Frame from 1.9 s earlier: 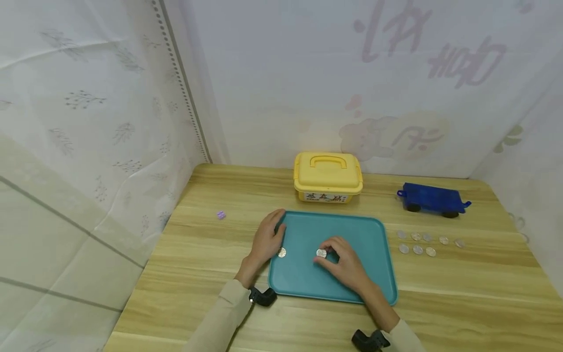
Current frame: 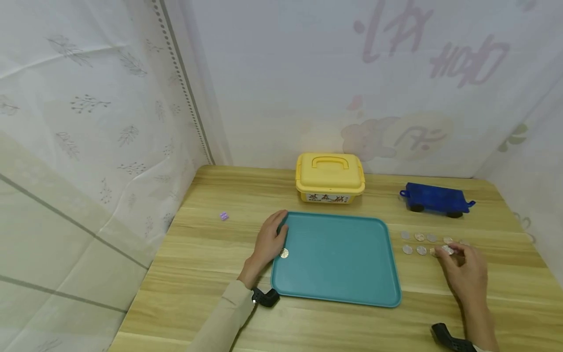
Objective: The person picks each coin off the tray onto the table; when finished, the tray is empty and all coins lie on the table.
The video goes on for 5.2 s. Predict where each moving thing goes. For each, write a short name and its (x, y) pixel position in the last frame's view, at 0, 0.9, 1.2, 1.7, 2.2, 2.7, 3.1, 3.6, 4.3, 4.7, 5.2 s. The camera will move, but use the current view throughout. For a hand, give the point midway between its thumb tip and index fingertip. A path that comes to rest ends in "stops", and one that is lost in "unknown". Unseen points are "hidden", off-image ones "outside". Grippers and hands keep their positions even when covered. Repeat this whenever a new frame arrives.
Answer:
right hand: (440, 250) (445, 253) (449, 252) (432, 240) (377, 233) (330, 238) (302, 246) (276, 254) stops

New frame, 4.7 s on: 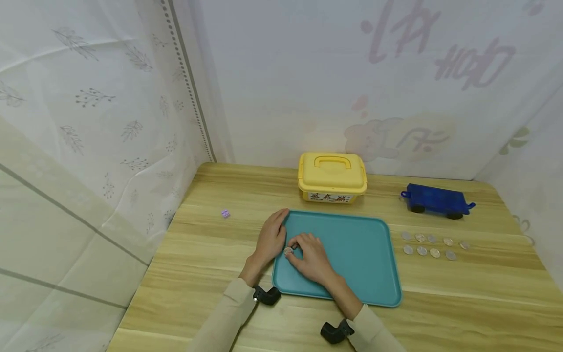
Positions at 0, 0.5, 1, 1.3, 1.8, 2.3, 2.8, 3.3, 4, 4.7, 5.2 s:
silver coin: (289, 250) (291, 251) (291, 253) (295, 250) (335, 244) (382, 242) (435, 248) (463, 254) hidden hidden (472, 259)
right hand: (281, 253) (280, 253) (279, 257) (284, 253) (324, 247) (375, 244) (430, 248) (463, 253) (468, 256) (460, 252) (399, 235)

